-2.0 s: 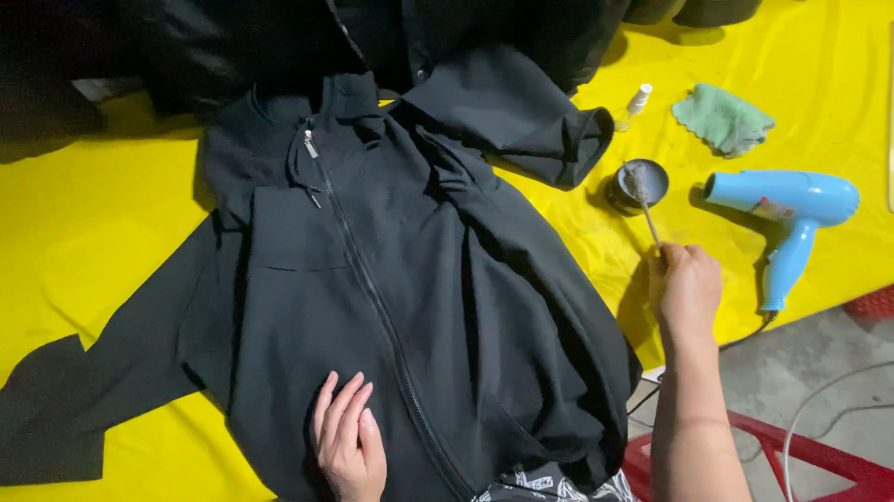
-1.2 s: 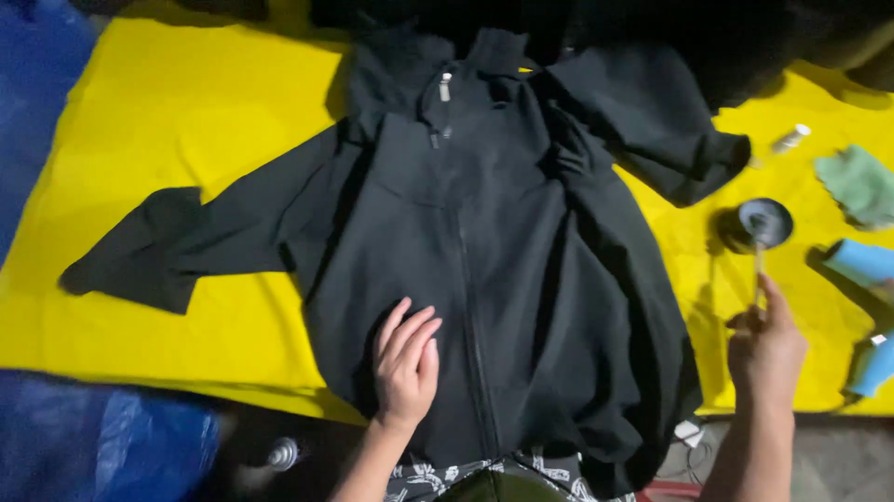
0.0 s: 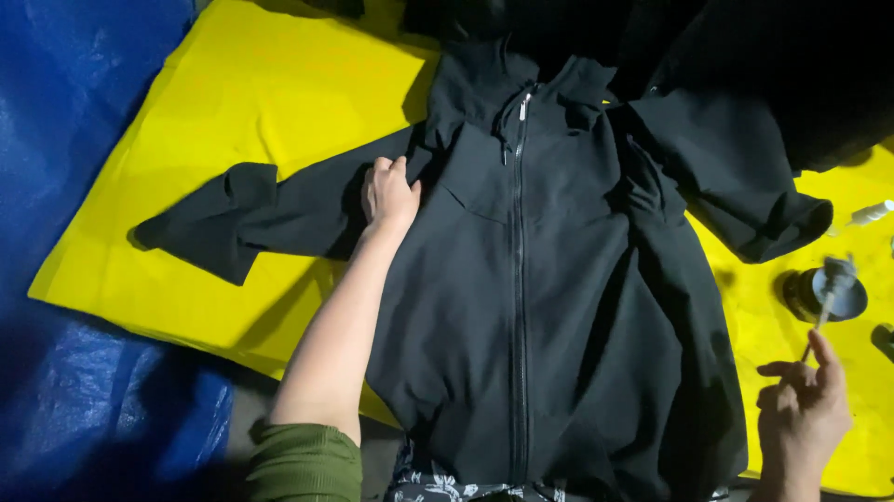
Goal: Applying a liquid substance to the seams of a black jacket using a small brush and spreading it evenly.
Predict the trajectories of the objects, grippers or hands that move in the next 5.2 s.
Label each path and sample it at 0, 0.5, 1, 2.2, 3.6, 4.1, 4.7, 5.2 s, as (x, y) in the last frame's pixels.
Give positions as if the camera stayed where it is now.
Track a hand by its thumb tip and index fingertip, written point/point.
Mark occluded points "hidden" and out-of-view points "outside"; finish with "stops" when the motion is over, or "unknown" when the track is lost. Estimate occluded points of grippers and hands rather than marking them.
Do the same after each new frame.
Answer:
small wooden brush with cloth-wrapped tip: (823, 315) (542, 246) (448, 193) (396, 181) (477, 227) (497, 238) (402, 200) (477, 218)
left hand: (415, 181)/(401, 159) (362, 148)/(364, 144) (356, 159)/(354, 155) (356, 156)/(356, 145) stops
right hand: (792, 375)/(810, 333) (577, 310)/(571, 267) (481, 239)/(464, 203) (418, 232)/(406, 193) (509, 278)/(492, 242) (532, 289)/(516, 255) (424, 247)/(410, 219) (491, 275)/(478, 234)

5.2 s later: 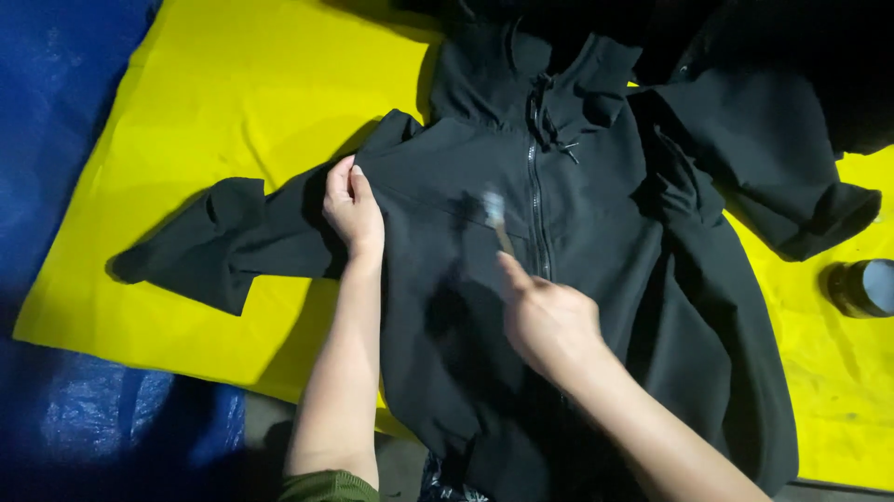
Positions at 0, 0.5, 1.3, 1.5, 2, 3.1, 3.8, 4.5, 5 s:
small wooden brush with cloth-wrapped tip: (501, 237) (535, 167) (647, 201) (649, 210) (658, 213) (624, 125) (641, 136) (691, 247) (638, 234)
left hand: (353, 168)/(352, 155) (352, 169)/(353, 157) (406, 150)/(388, 120) (561, 154)/(573, 132) (596, 108)/(611, 95) (536, 167)/(533, 148) (518, 153)/(522, 148) (594, 293)/(591, 247) (571, 306)/(562, 264)
right hand: (521, 300)/(504, 255) (538, 218)/(535, 189) (649, 261)/(657, 220) (653, 264)/(657, 231) (668, 267)/(662, 240) (652, 166)/(646, 141) (660, 190)/(661, 158) (697, 297)/(679, 286) (663, 285)/(642, 259)

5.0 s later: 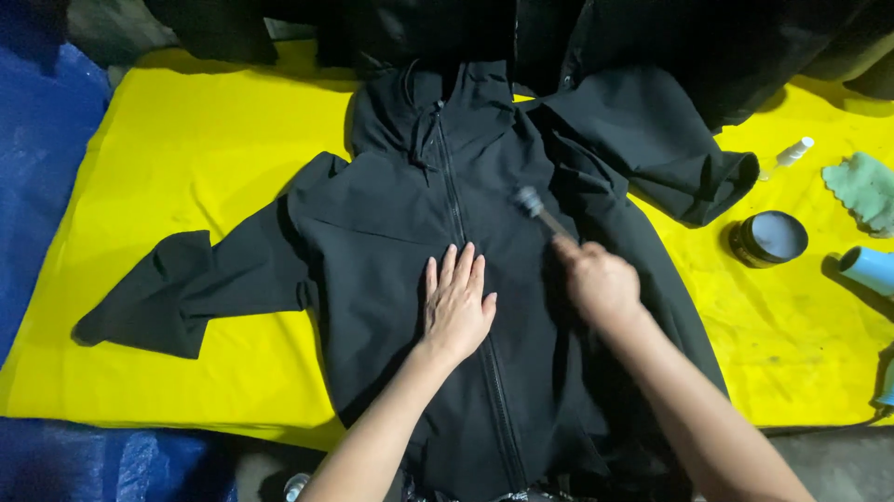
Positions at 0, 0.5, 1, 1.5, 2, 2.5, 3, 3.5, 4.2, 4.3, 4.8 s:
small wooden brush with cloth-wrapped tip: (549, 223) (515, 239) (498, 254) (530, 231) (568, 211) (540, 226) (402, 251) (334, 237) (354, 255) (379, 259) (433, 277)
left hand: (494, 296)/(481, 260) (493, 295)/(480, 259) (498, 325)/(492, 290) (495, 337)/(490, 309) (484, 345)/(485, 324) (378, 307)/(377, 286) (319, 240)/(288, 222) (302, 238)/(289, 221) (297, 241)/(294, 220) (300, 242)/(306, 224) (294, 243)/(305, 227)
right hand: (579, 265)/(557, 245) (555, 277)/(530, 249) (549, 299)/(517, 266) (566, 274)/(541, 239) (602, 262)/(582, 218) (572, 272)/(557, 233) (435, 292)/(415, 253) (358, 280)/(341, 253) (375, 301)/(356, 269) (399, 305)/(382, 272) (478, 329)/(455, 283)

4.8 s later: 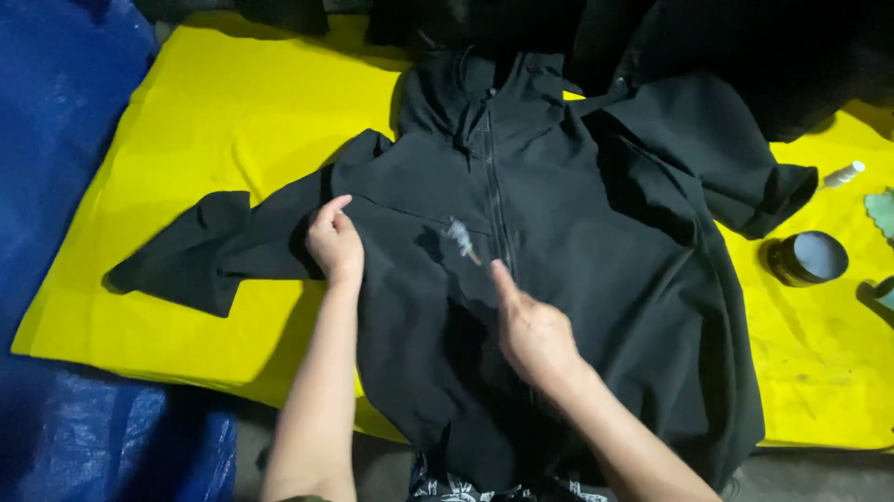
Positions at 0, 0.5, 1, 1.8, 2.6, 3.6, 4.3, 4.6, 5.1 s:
small wooden brush with cloth-wrapped tip: (476, 259) (611, 236) (616, 208) (572, 207) (560, 134) (619, 223) (577, 222) (588, 220) (604, 217)
left hand: (336, 213)/(349, 198) (519, 272)/(533, 245) (516, 290)/(523, 261) (502, 273)/(507, 241) (489, 259)/(491, 230) (499, 262)/(506, 238) (519, 269)/(532, 250) (522, 271)/(530, 258) (519, 299)/(520, 283)
right hand: (516, 315)/(499, 267) (636, 287)/(629, 240) (645, 250)/(625, 214) (598, 254)/(584, 216) (588, 168)/(567, 137) (646, 259)/(631, 228) (609, 261)/(590, 233) (657, 236)/(652, 216) (633, 248)/(619, 227)

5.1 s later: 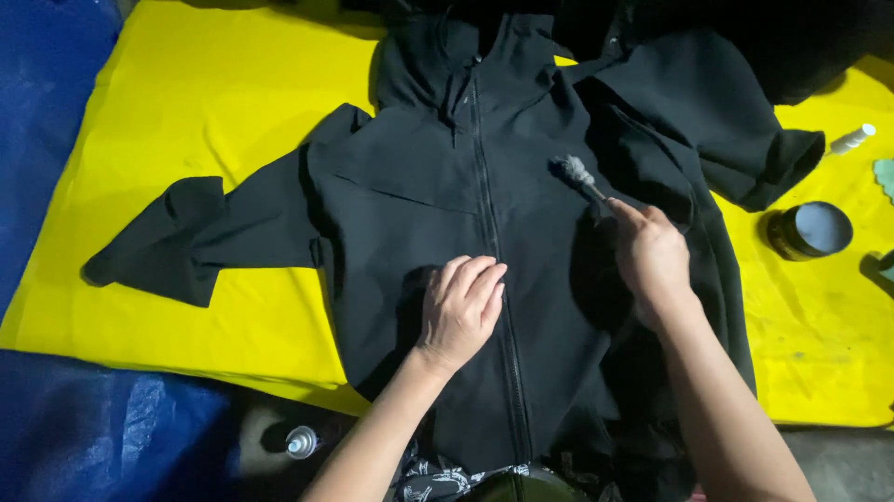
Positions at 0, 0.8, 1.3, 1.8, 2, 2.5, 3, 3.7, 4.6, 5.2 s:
small wooden brush with cloth-wrapped tip: (596, 194) (508, 146) (497, 19) (507, 142) (491, 136) (564, 121) (580, 199) (541, 234) (477, 225) (435, 199)
left hand: (503, 285)/(504, 268) (459, 249)/(449, 222) (459, 244)/(449, 220) (460, 245)/(453, 219) (461, 244)/(454, 219) (461, 243)/(457, 218) (538, 282)/(537, 251) (536, 339)/(531, 309) (374, 303)/(358, 276) (365, 275)/(337, 247)
right hand: (627, 225)/(612, 204) (531, 162)/(533, 159) (527, 44)/(521, 30) (534, 139)/(530, 132) (522, 146)/(523, 146) (585, 174)/(574, 127) (613, 232)/(593, 207) (573, 267)/(558, 246) (512, 245)/(504, 232) (462, 255)/(442, 213)

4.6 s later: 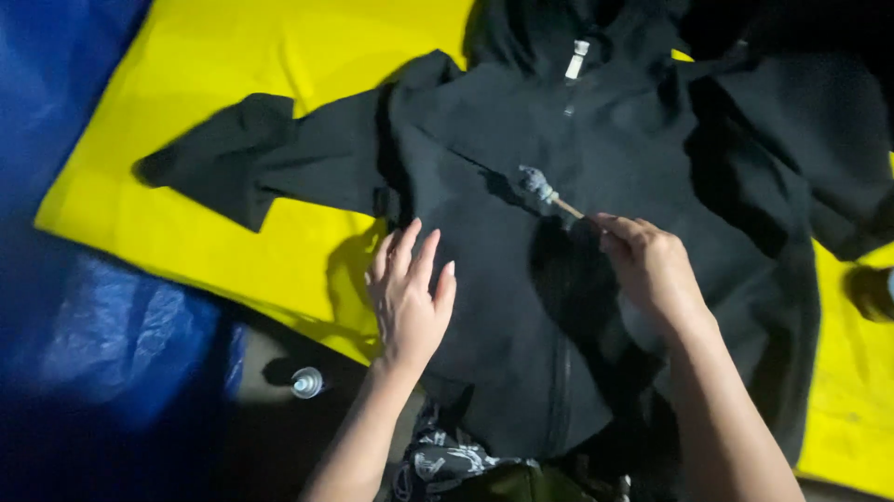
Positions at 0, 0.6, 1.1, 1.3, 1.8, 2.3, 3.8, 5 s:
small wooden brush with cloth-wrapped tip: (564, 206) (522, 170) (523, 209) (445, 165) (503, 161) (599, 203) (749, 119) outside
left hand: (448, 264)/(438, 233) (434, 233)/(411, 197) (407, 139)/(402, 134) (397, 134)/(393, 129) (393, 132)/(392, 125) (397, 135)/(392, 123) (487, 233)/(440, 183) (419, 134)/(421, 96)
right hand: (598, 236)/(591, 220) (537, 234)/(526, 185) (513, 264)/(519, 221) (445, 224)/(444, 181) (500, 215)/(504, 175) (614, 269)/(612, 223) (738, 174)/(793, 129) outside

